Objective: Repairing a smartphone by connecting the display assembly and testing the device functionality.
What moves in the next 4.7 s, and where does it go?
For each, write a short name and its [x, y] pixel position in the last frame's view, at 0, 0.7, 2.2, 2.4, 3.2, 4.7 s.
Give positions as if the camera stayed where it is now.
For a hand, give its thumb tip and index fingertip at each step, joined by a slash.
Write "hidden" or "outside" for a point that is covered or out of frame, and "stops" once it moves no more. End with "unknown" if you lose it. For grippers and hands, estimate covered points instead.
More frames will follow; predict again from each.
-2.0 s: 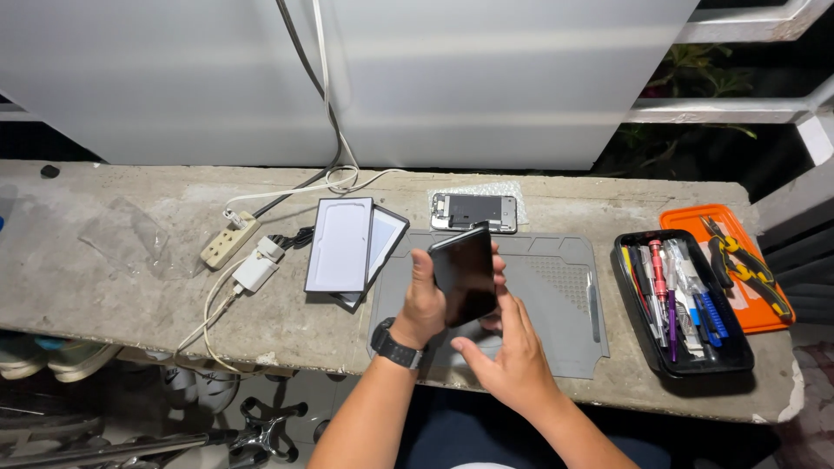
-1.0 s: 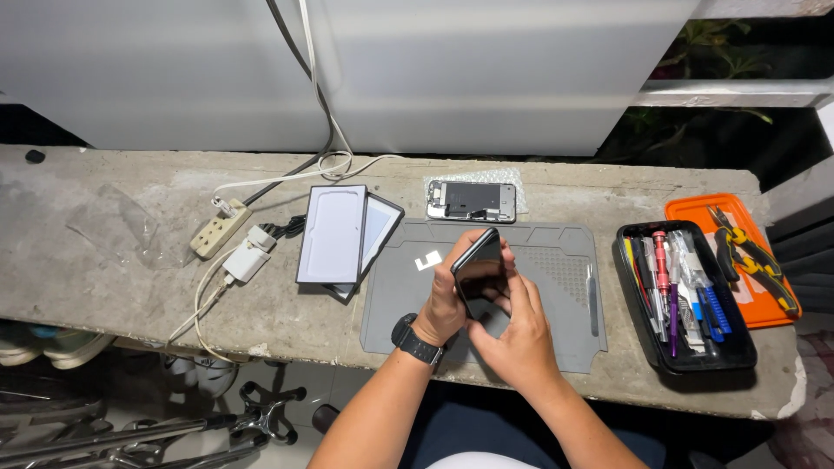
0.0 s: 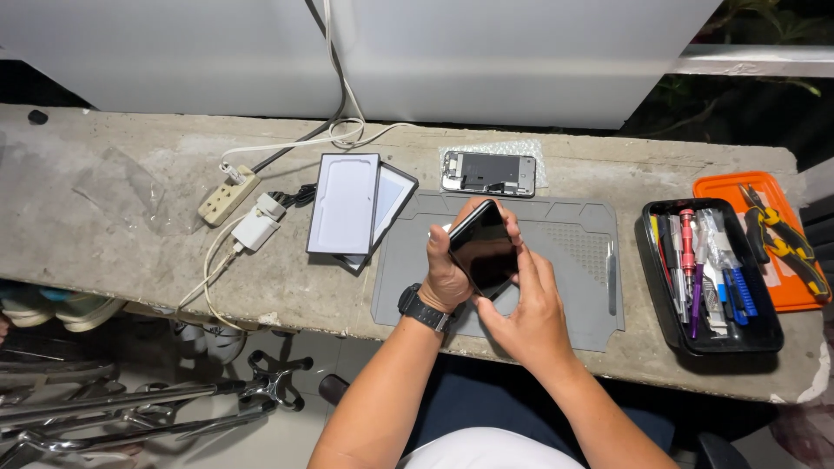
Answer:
left hand: [426, 224]/[505, 217] [428, 225]/[505, 219] [430, 225]/[505, 220] [431, 224]/[505, 218] [430, 224]/[504, 219] [442, 228]/[537, 225]
right hand: [479, 298]/[518, 237] [477, 300]/[516, 237] [477, 300]/[518, 238] [476, 300]/[518, 238] [477, 300]/[518, 238] [482, 294]/[551, 234]

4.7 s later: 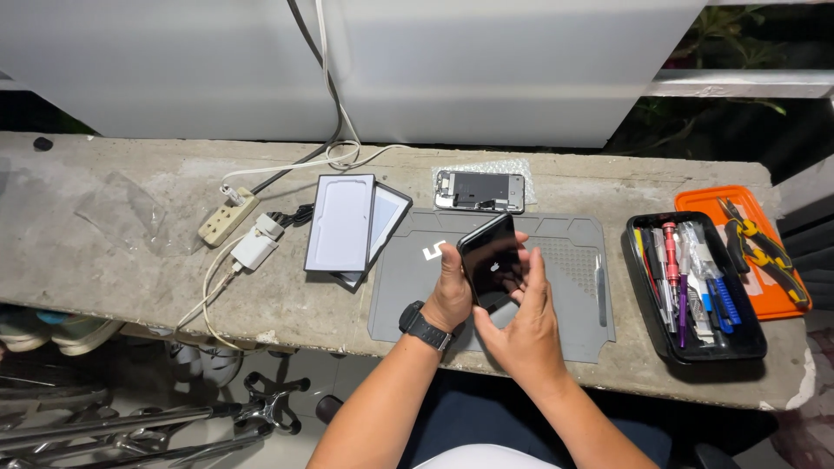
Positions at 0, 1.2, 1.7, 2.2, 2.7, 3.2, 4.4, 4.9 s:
black smartphone: [491, 263] [491, 266] [489, 260] [490, 253] [483, 252] [476, 253] [476, 253] [484, 262]
left hand: [436, 243]/[527, 239] [441, 241]/[530, 254] [447, 240]/[520, 245] [516, 270]/[511, 236] [518, 266]/[513, 231] [460, 237]/[510, 227] [432, 228]/[507, 225] [440, 246]/[514, 238]
right hand: [477, 307]/[541, 247] [486, 307]/[528, 255] [477, 314]/[524, 250] [478, 311]/[523, 248] [476, 312]/[527, 250] [470, 318]/[525, 250] [490, 305]/[519, 254] [502, 304]/[528, 258]

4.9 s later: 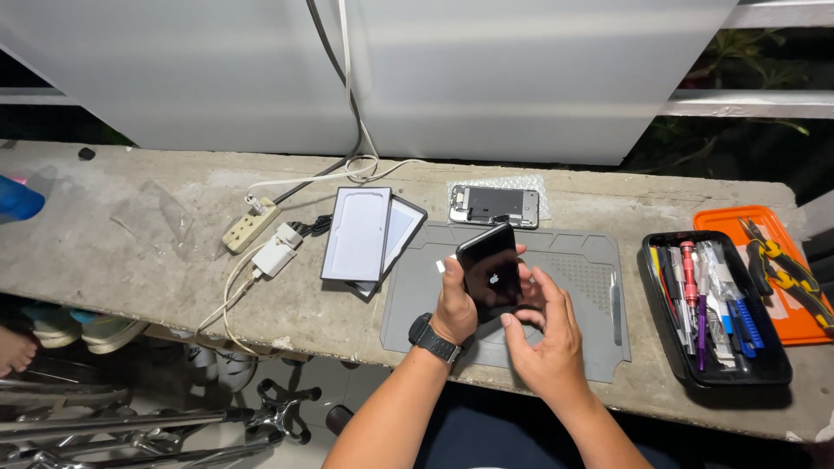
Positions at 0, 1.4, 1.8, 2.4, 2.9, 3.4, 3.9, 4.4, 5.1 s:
black smartphone: [491, 274] [492, 272] [492, 272] [492, 269] [493, 271] [446, 233] [464, 183] [450, 182] [444, 183]
left hand: [448, 257]/[522, 251] [453, 264]/[519, 249] [454, 264]/[520, 250] [455, 261]/[518, 248] [456, 264]/[521, 252] [404, 232]/[477, 216] [436, 170]/[491, 169] [424, 165]/[477, 175] [409, 170]/[467, 157]
right hand: [509, 317]/[535, 271] [487, 327]/[534, 267] [489, 324]/[535, 266] [493, 318]/[532, 263] [495, 320]/[533, 265] [509, 314]/[534, 270] [488, 308]/[481, 294] [448, 274]/[444, 268] [458, 261]/[439, 255]

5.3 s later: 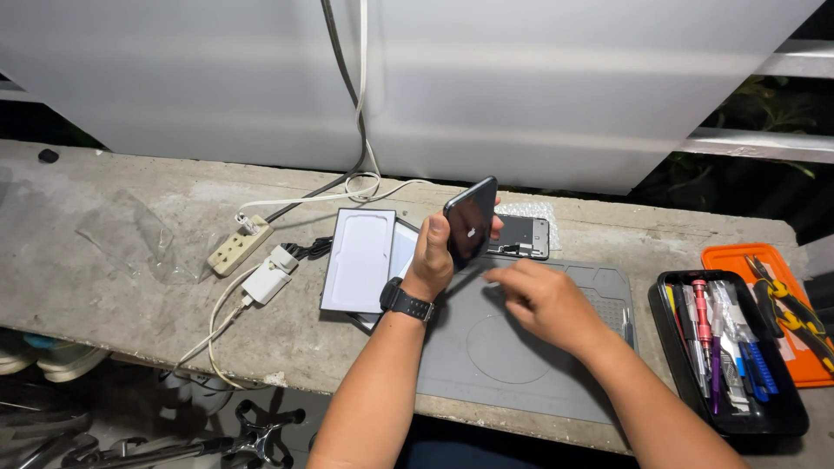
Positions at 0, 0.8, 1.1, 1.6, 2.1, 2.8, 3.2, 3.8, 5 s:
black smartphone: [470, 225] [490, 235] stops
left hand: [433, 211]/[478, 254] [458, 217]/[509, 236] [460, 222]/[505, 236] [461, 223]/[498, 238] [461, 222]/[505, 238] stops
right hand: [510, 298]/[487, 279] [537, 272]/[529, 267] [539, 273]/[533, 267] [537, 274]/[531, 271] [535, 269]/[520, 263] [544, 279]/[539, 274] [531, 277]/[523, 273] [535, 274]/[533, 272] [537, 274]/[535, 271]

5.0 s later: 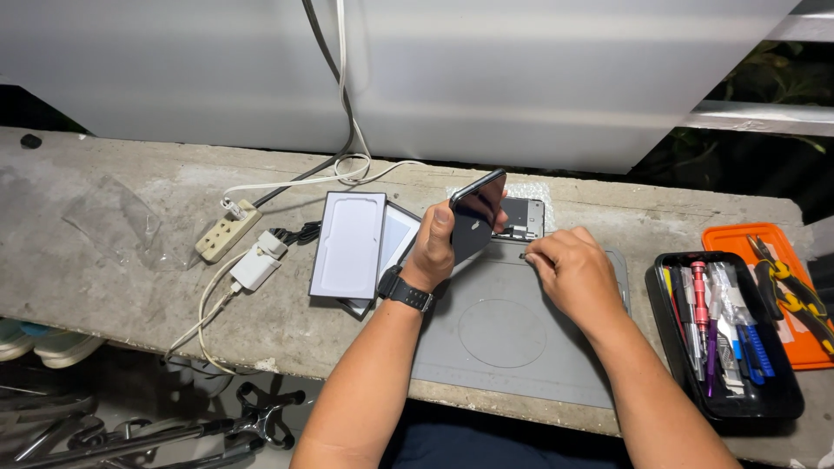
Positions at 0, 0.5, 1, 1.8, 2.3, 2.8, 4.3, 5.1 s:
small metal shield plate: [524, 255] [524, 256] [524, 254] [525, 254] [524, 253] [516, 256] [509, 264] [500, 287]
left hand: [446, 204]/[499, 223] [448, 203]/[498, 221] [448, 206]/[500, 222] [449, 204]/[503, 219] [449, 204]/[501, 222] [446, 202]/[491, 223] [423, 192]/[495, 183] [428, 194]/[501, 188]
right hand: [532, 258]/[529, 255] [533, 257]/[530, 255] [533, 257]/[531, 253] [534, 255]/[533, 253] [535, 254]/[531, 251] [528, 257]/[524, 256] [521, 263]/[516, 263] [506, 268]/[507, 237]

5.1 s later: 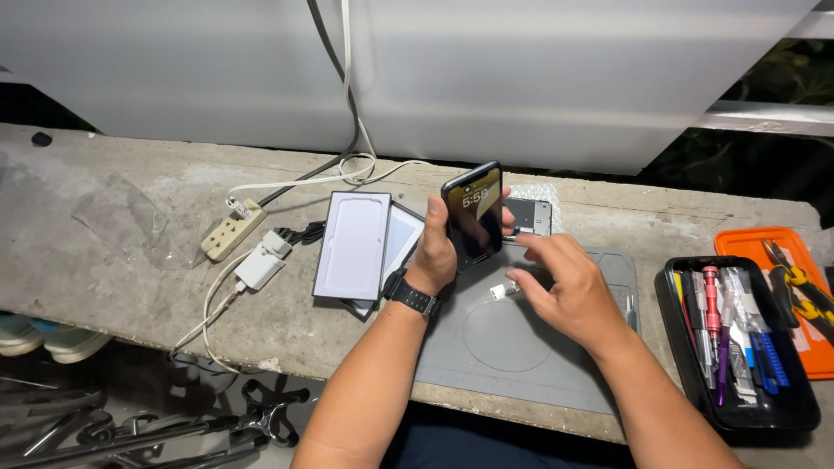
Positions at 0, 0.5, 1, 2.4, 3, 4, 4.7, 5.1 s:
black smartphone: [474, 215] [516, 241] [512, 243] [507, 237] [518, 242] [498, 228] [477, 216] [470, 214]
left hand: [433, 196]/[507, 190] [484, 214]/[530, 262] [492, 216]/[543, 221] [481, 210]/[533, 211] [495, 223]/[540, 240] [468, 212]/[527, 203] [434, 196]/[510, 191] [426, 193]/[505, 186]
right hand: [512, 272]/[513, 240] [504, 286]/[558, 204] [581, 239]/[564, 206] [520, 276]/[526, 230] [523, 276]/[529, 227] [510, 278]/[503, 234] [488, 294]/[474, 253] [502, 282]/[493, 236]

